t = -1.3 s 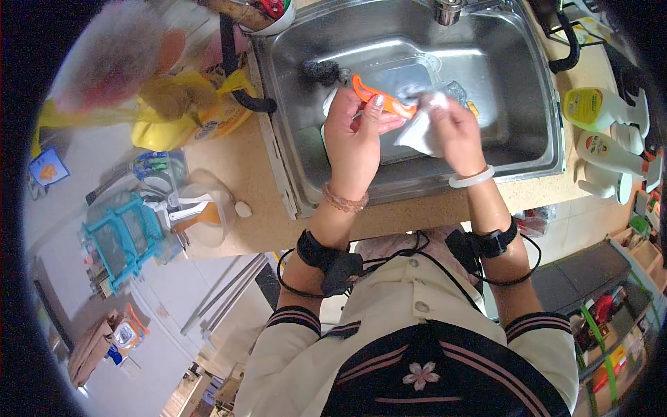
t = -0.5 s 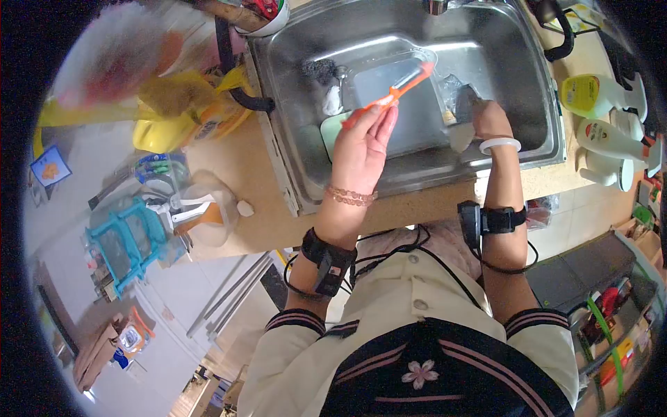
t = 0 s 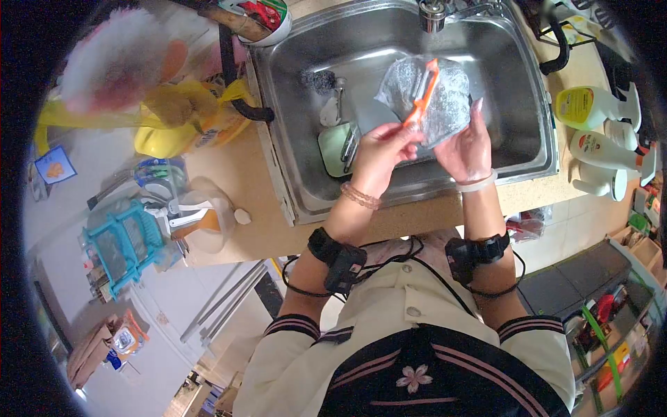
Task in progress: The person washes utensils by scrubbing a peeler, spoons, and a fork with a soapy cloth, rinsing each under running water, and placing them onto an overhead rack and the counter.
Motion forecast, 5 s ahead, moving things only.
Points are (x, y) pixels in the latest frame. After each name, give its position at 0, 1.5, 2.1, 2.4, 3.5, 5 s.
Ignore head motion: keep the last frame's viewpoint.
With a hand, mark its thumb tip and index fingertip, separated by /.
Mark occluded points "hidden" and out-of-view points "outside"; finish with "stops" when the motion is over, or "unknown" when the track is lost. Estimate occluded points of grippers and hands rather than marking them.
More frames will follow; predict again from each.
orange peeler: (421, 105) hidden (369, 82) (371, 89) (376, 106) (434, 120)
white and silver dishcloth: (432, 99) (399, 100) (396, 127) (401, 129) (407, 137) (508, 94)
left hand: (407, 125)/(411, 127) (409, 137)/(407, 142) (368, 86)/(371, 86) (358, 87)/(364, 88) (355, 92)/(362, 88) (421, 137)/(431, 149)
right hand: (484, 101)/(440, 83) (413, 102)/(410, 94) (396, 112)/(397, 118) (407, 122)/(405, 123) (417, 141)/(422, 134) (530, 109)/(513, 93)

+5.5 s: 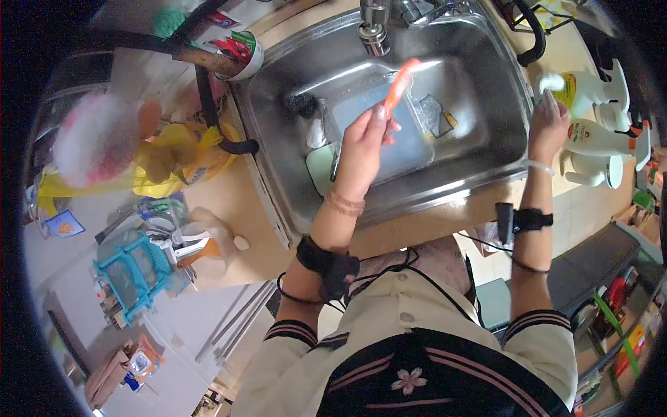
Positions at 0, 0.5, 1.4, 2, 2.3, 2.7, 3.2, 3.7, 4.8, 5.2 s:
orange peeler: (394, 96) (384, 72) (385, 85) (379, 104) (381, 107) (394, 101) (390, 92) (357, 118) (426, 184) (452, 195)
white and silver dishcloth: (548, 88) (534, 99) stops
left hand: (384, 112)/(394, 105) (372, 66)/(389, 56) (377, 77)/(390, 63) (372, 103)/(401, 97) (374, 106)/(403, 100) (396, 99)/(406, 94) (394, 104)/(387, 99) (360, 130)/(354, 123) (164, 343)/(152, 344) unknown
right hand: (540, 104)/(546, 91) (497, 36)/(504, 19) (454, 11)/outside (385, 79)/(367, 92) (378, 80)/(369, 86) (400, 76)/(389, 73) (405, 57)/(398, 53) (389, 54)/(386, 53) (428, 185)/(427, 172) (453, 202)/(454, 193)

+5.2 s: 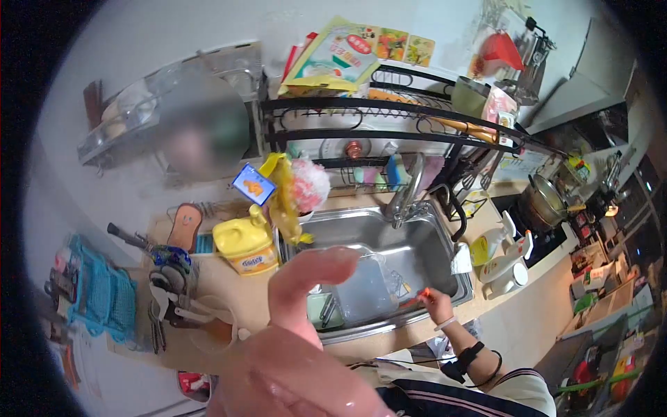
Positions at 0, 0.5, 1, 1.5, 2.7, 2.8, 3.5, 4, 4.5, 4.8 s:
orange peeler: (419, 298) (490, 207) (506, 178) (508, 176) (509, 171) (509, 171) hidden hidden hidden hidden
white and silver dishcloth: (461, 260) (461, 260) (461, 260) (461, 260) (461, 260) (461, 260) (461, 260) (459, 259) (452, 255) (417, 274)
left hand: outside outside (362, 271)/(368, 266) (371, 272)/(375, 270) (346, 285)/(345, 287) (350, 283)/(349, 285) (378, 285)/(373, 286) (370, 282)/(368, 282) (373, 269)/(376, 271) (370, 270)/(373, 269)
right hand: (421, 298)/(421, 295) (493, 200)/(489, 201) (518, 164)/(509, 164) (519, 164)/(510, 163) (462, 247)/(461, 241) (453, 257)/(450, 253) (432, 287)/(429, 285) (461, 260)/(471, 261) (452, 255)/(457, 251) (427, 271)/(426, 262)

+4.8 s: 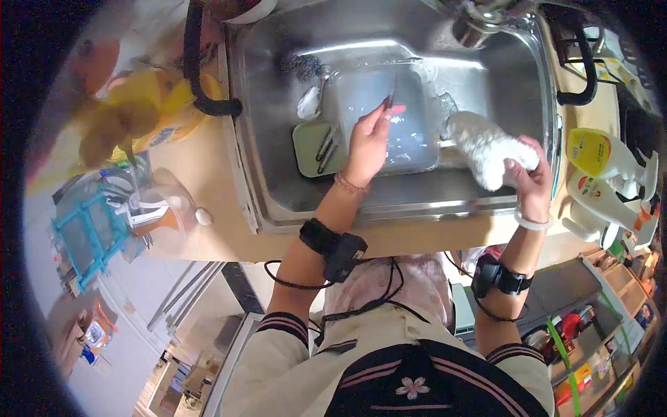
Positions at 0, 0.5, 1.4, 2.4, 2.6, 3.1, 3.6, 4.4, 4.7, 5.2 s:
white and silver dishcloth: (488, 149) (437, 176) (415, 103) (412, 123) (415, 119) (483, 133) (449, 142) (407, 137) (436, 133) (387, 157)
metal spoon with patterned handle: (390, 102) (381, 107) hidden hidden hidden (394, 126) (410, 115) (411, 123) (381, 108) (352, 116)
left hand: (391, 112)/(400, 109) (383, 112)/(379, 99) (401, 140)/(408, 146) (394, 153)/(402, 156) (394, 151)/(398, 157) (390, 146)/(390, 165) (417, 149)/(410, 143) (410, 138)/(423, 129) (392, 125)/(400, 123) (357, 100)/(367, 94)
right hand: (511, 163)/(515, 140) (446, 181)/(446, 153) (412, 91)/(409, 87) (414, 114)/(410, 113) (413, 113)/(409, 110) (525, 135)/(504, 104) (448, 135)/(454, 116) (441, 131)/(419, 129) (473, 133)/(447, 112) (387, 152)/(386, 151)

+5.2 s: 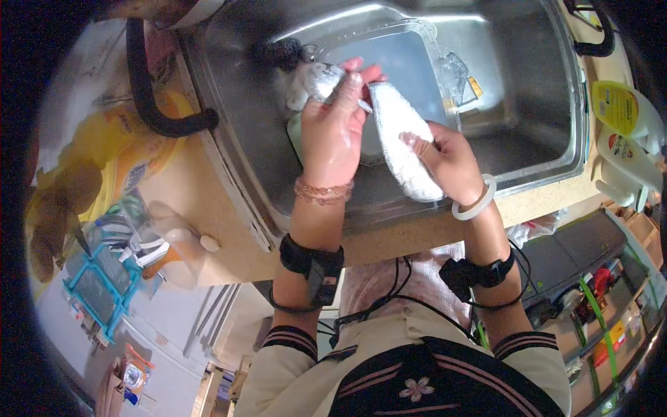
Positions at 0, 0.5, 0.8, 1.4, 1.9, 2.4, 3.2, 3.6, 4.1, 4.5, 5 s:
white and silver dishcloth: (404, 141) (406, 143) (480, 112) (442, 121) (500, 130) (492, 113) (461, 118) (402, 163) (390, 163) (387, 175) (382, 168)
metal spoon with patterned handle: (352, 97) (354, 99) (336, 113) (335, 120) (333, 133) (347, 138) (356, 120) (349, 126) (326, 114) (330, 122) (314, 115)
left hand: (355, 76)/(365, 66) (340, 69)/(360, 64) (287, 96)/(299, 76) (288, 109)/(301, 82) (252, 129)/(260, 101) (259, 132)/(267, 100) (326, 93)/(341, 80) (321, 98)/(330, 90) (316, 89)/(310, 79) (328, 92)/(338, 91) (300, 82)/(317, 82)
right hand: (406, 136)/(403, 134) (411, 135)/(408, 138) (493, 114)/(483, 106) (465, 134)/(456, 110) (490, 114)/(509, 82) (480, 120)/(499, 98) (487, 136)/(470, 112) (414, 149)/(409, 150) (396, 152)/(396, 153) (384, 151)/(384, 154) (384, 156)/(382, 157)

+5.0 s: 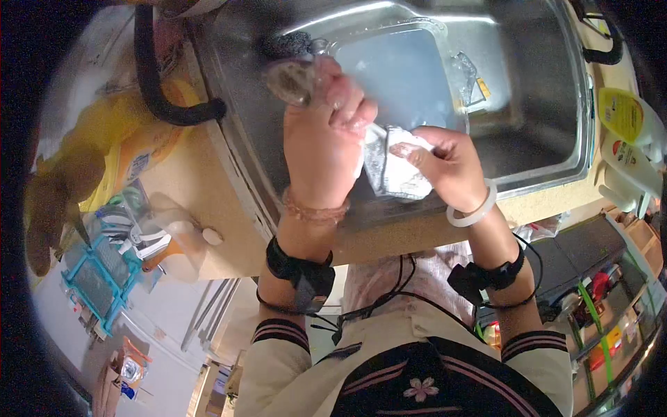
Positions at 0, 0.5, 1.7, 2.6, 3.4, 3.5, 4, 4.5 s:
white and silver dishcloth: (396, 164) (398, 161) (436, 148) (415, 169) (399, 170) (399, 177) (383, 181) (384, 181)
metal spoon with patterned handle: (333, 106) (342, 103) (334, 125) (340, 119) (345, 112) (334, 116) (331, 118) (329, 119)
left hand: (320, 72)/(337, 73) (335, 68)/(353, 68) (282, 91)/(284, 85) (314, 88)/(319, 82) (325, 81)/(334, 78) (309, 78)/(319, 75) (304, 79)/(312, 72) (310, 85)/(318, 81)
right hand: (399, 152)/(396, 153) (396, 145)/(394, 146) (458, 141)/(443, 134) (411, 151)/(406, 151) (395, 147)/(395, 155) (394, 153)/(392, 157) (387, 157)/(383, 159) (377, 153)/(377, 154)

